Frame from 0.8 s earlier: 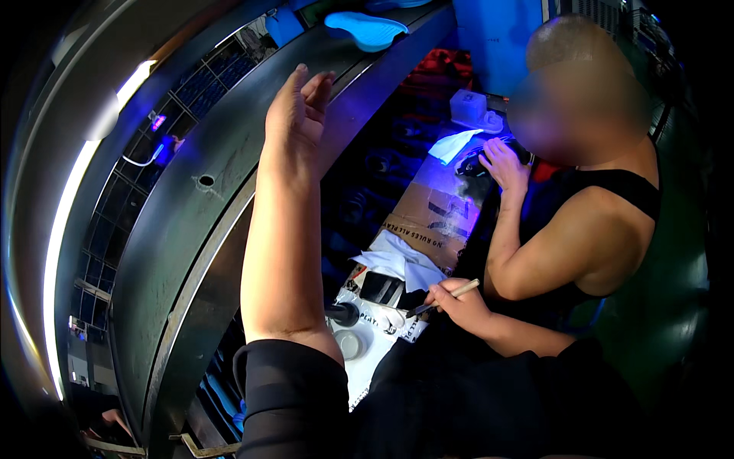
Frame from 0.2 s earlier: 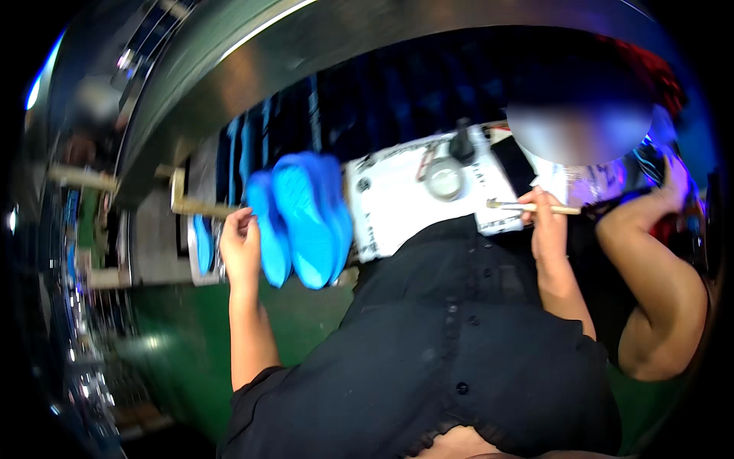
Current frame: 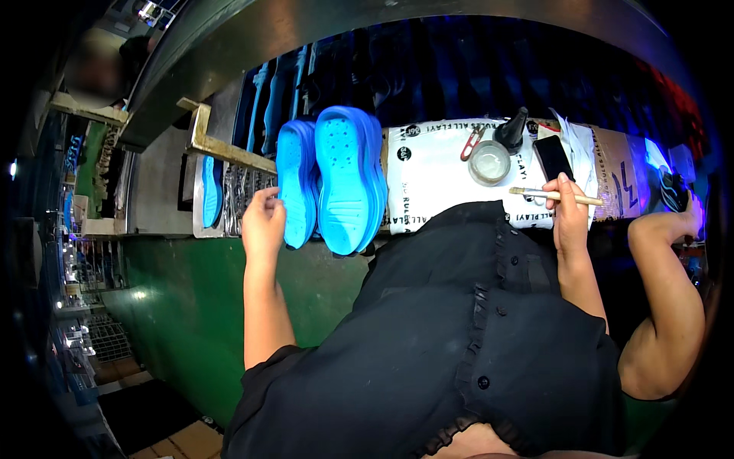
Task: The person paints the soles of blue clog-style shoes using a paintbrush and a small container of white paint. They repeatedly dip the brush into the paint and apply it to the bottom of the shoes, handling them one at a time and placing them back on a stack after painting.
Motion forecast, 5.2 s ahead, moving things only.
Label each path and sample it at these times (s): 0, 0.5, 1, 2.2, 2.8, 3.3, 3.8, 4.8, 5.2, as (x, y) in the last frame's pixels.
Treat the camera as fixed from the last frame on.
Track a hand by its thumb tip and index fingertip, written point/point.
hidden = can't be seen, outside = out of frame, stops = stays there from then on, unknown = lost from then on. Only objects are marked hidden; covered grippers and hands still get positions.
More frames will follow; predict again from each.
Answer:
wooden-handled paintbrush: (556, 196) (553, 201) (565, 195) (542, 212) (524, 220) (523, 222) (553, 223) (604, 243) (574, 219)
blue clog sole: (343, 179) (338, 180) (382, 161) (424, 92) (419, 92) (412, 96) (419, 84) hidden hidden
left hand: (280, 204)/(277, 192) (307, 206)/(302, 198) (391, 212)/(388, 183) (444, 183)/(430, 146) (448, 183)/(434, 153) (448, 181)/(434, 155) (442, 172)/(430, 148) (677, 85)/(666, 60) (287, 183)/(269, 162)
right hand: (563, 177)/(548, 189) (558, 180)/(543, 193) (578, 170)/(553, 186) (524, 195)/(523, 203) (503, 208)/(508, 210) (507, 207)/(510, 212) (544, 201)/(537, 209) (609, 228)/(595, 232) (579, 202)/(563, 212)

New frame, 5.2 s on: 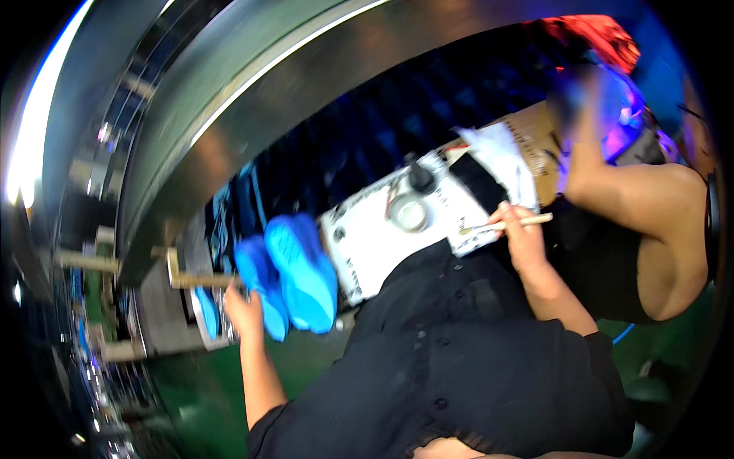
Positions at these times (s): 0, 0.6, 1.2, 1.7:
wooden-handled paintbrush: (506, 224) (468, 219) (467, 223) (434, 241)
blue clog sole: (262, 287) (262, 287) (257, 300) (270, 239)
left hand: (254, 291)/(234, 277) (253, 310)/(254, 312) (259, 322)/(268, 312) (320, 279)/(293, 256)
right hand: (503, 206)/(492, 223) (463, 199)/(457, 218) (460, 202)/(455, 220) (415, 224)/(413, 239)

